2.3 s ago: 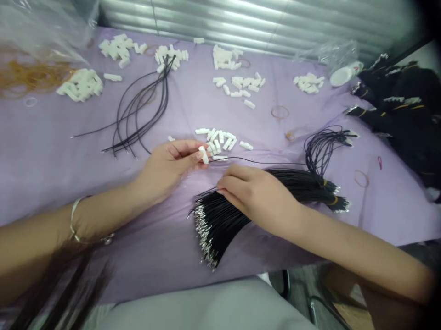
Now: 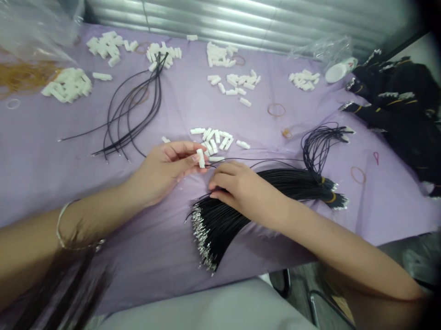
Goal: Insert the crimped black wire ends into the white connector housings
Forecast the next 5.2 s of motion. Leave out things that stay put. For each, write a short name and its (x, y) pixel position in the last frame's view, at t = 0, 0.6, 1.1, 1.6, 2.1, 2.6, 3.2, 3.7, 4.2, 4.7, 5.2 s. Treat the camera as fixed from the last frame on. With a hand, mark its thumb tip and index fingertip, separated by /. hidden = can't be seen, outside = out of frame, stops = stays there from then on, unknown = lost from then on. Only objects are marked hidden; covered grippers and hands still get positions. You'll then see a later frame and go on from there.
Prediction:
white connector housing: (201, 158) (202, 159) (202, 161) (207, 169) (207, 169) (208, 171) (207, 173) (209, 175) (205, 163) stops
crimped black wire: (207, 195) (210, 179) (221, 169) (224, 162) (223, 163) (220, 165) (219, 167) (216, 169) (222, 157) stops
crimped black wire: hidden hidden hidden hidden hidden hidden hidden hidden (208, 196) (208, 189) (219, 168)
left hand: (205, 156)/(209, 149) (206, 157)/(209, 151) (204, 159)/(209, 152) (210, 170)/(215, 162) (211, 170)/(217, 162) (212, 172)/(217, 164) (214, 175)/(217, 166) (214, 175)/(218, 166) (209, 164)/(212, 156) stops
right hand: (212, 193)/(211, 193) (221, 177)/(219, 180) (230, 168)/(232, 173) (231, 163)/(235, 171) (231, 163)/(235, 170) (228, 165)/(231, 174) (225, 169)/(228, 177) (222, 170)/(222, 174) (210, 192)/(210, 195) (214, 185)/(214, 189) (226, 170)/(228, 177)

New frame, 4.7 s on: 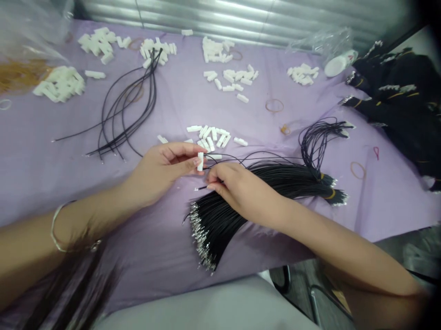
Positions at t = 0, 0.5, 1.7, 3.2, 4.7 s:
white connector housing: (201, 161) (201, 164) (203, 168) (204, 175) (204, 178)
crimped black wire: (205, 188) (215, 166) (217, 172) (218, 168) (213, 172)
left hand: (204, 163)/(207, 153) (204, 164)/(208, 154) (205, 168)/(212, 164) (206, 178)/(208, 165) (210, 180)/(209, 169)
right hand: (211, 183)/(211, 187) (223, 168)/(225, 175) (224, 174)/(229, 180) (225, 173)/(228, 179) (219, 175)/(220, 180)

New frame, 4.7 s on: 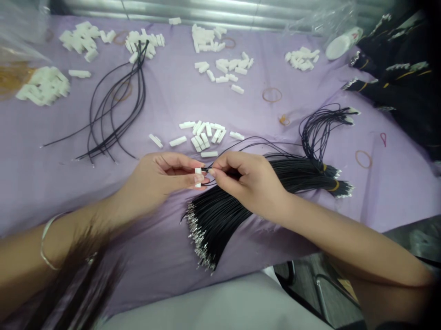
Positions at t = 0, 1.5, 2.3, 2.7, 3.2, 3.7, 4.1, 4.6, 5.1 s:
white connector housing: (198, 177) (191, 152) (191, 160) (194, 166) (197, 173) (191, 169) (187, 162) (194, 169) (191, 166)
crimped black wire: (207, 171) (208, 143) hidden hidden hidden hidden hidden hidden hidden
crimped black wire: hidden (206, 193) (201, 191) (210, 167) (208, 166) hidden hidden hidden hidden
crimped black wire: hidden hidden hidden hidden hidden hidden (200, 199) (208, 193) (203, 197)
left hand: (204, 179)/(203, 167) (193, 159)/(195, 139) (195, 165)/(197, 162) (199, 172)/(201, 169) (202, 177)/(207, 175) (198, 176)/(199, 177) (196, 169)/(195, 168) (199, 172)/(202, 163) (197, 168)/(199, 166)
right hand: (214, 173)/(216, 179) (212, 186)/(211, 188) (208, 188)/(206, 192) (220, 169)/(218, 175) (214, 168)/(211, 172) (211, 192)/(207, 191) (206, 197)/(208, 201) (214, 193)/(208, 197) (207, 193)/(206, 197)

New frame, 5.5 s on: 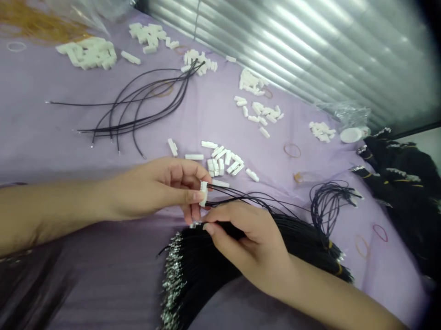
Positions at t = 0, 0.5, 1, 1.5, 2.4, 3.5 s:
crimped black wire: (202, 224) (215, 218) (218, 214) (215, 211) (209, 209) hidden
left hand: (207, 197)/(211, 192) (208, 202)/(212, 197) (208, 206)/(213, 199) (207, 205)/(213, 197) (212, 205)/(214, 207) (212, 187)/(206, 201)
right hand: (210, 229)/(202, 226) (222, 228)/(220, 234) (227, 221)/(220, 230) (224, 213)/(222, 227) (219, 211)/(210, 215) (207, 227)/(203, 234)

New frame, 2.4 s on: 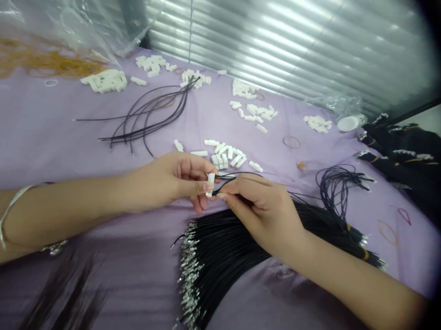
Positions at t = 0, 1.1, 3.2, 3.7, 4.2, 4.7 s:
white connector housing: (210, 184) (209, 174) hidden hidden hidden hidden
white connector housing: hidden hidden (240, 161) (245, 163) (228, 183) (223, 184)
left hand: (219, 188)/(222, 190) (218, 173)/(214, 187) (209, 248)/(244, 251) (223, 191)/(225, 199) (223, 197)/(226, 182) (220, 199)/(229, 183)
right hand: (227, 195)/(219, 200) (218, 215)/(215, 222) (242, 163)/(238, 160) (250, 165)/(246, 164) (229, 187)/(229, 179) (228, 190)/(238, 170)

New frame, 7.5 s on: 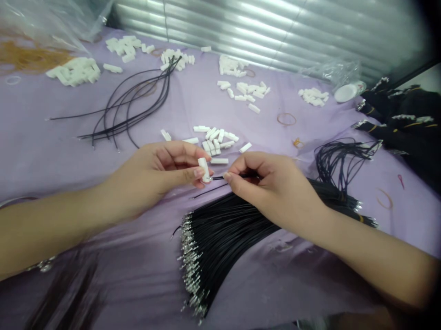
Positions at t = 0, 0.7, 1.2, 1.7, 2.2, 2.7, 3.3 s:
white connector housing: (204, 170) (205, 174) (201, 175) (202, 169) (193, 149) stops
crimped black wire: (219, 178) (217, 182) (211, 182) (214, 177) (207, 155) (209, 157) (212, 158)
crimped black wire: (207, 192) (207, 192) (207, 192) (207, 192) (204, 195) (202, 205) (209, 183)
left hand: (210, 174)/(211, 163) (211, 178)/(212, 168) (211, 177)/(211, 172) (208, 170)/(210, 164) (199, 151)/(200, 145) (199, 153)/(204, 147) (202, 155)/(204, 145)
right hand: (231, 179)/(233, 188) (227, 183)/(230, 190) (219, 183)/(219, 192) (224, 179)/(220, 179) (214, 192)/(211, 197) (211, 204)/(212, 211) (221, 185)/(220, 192)

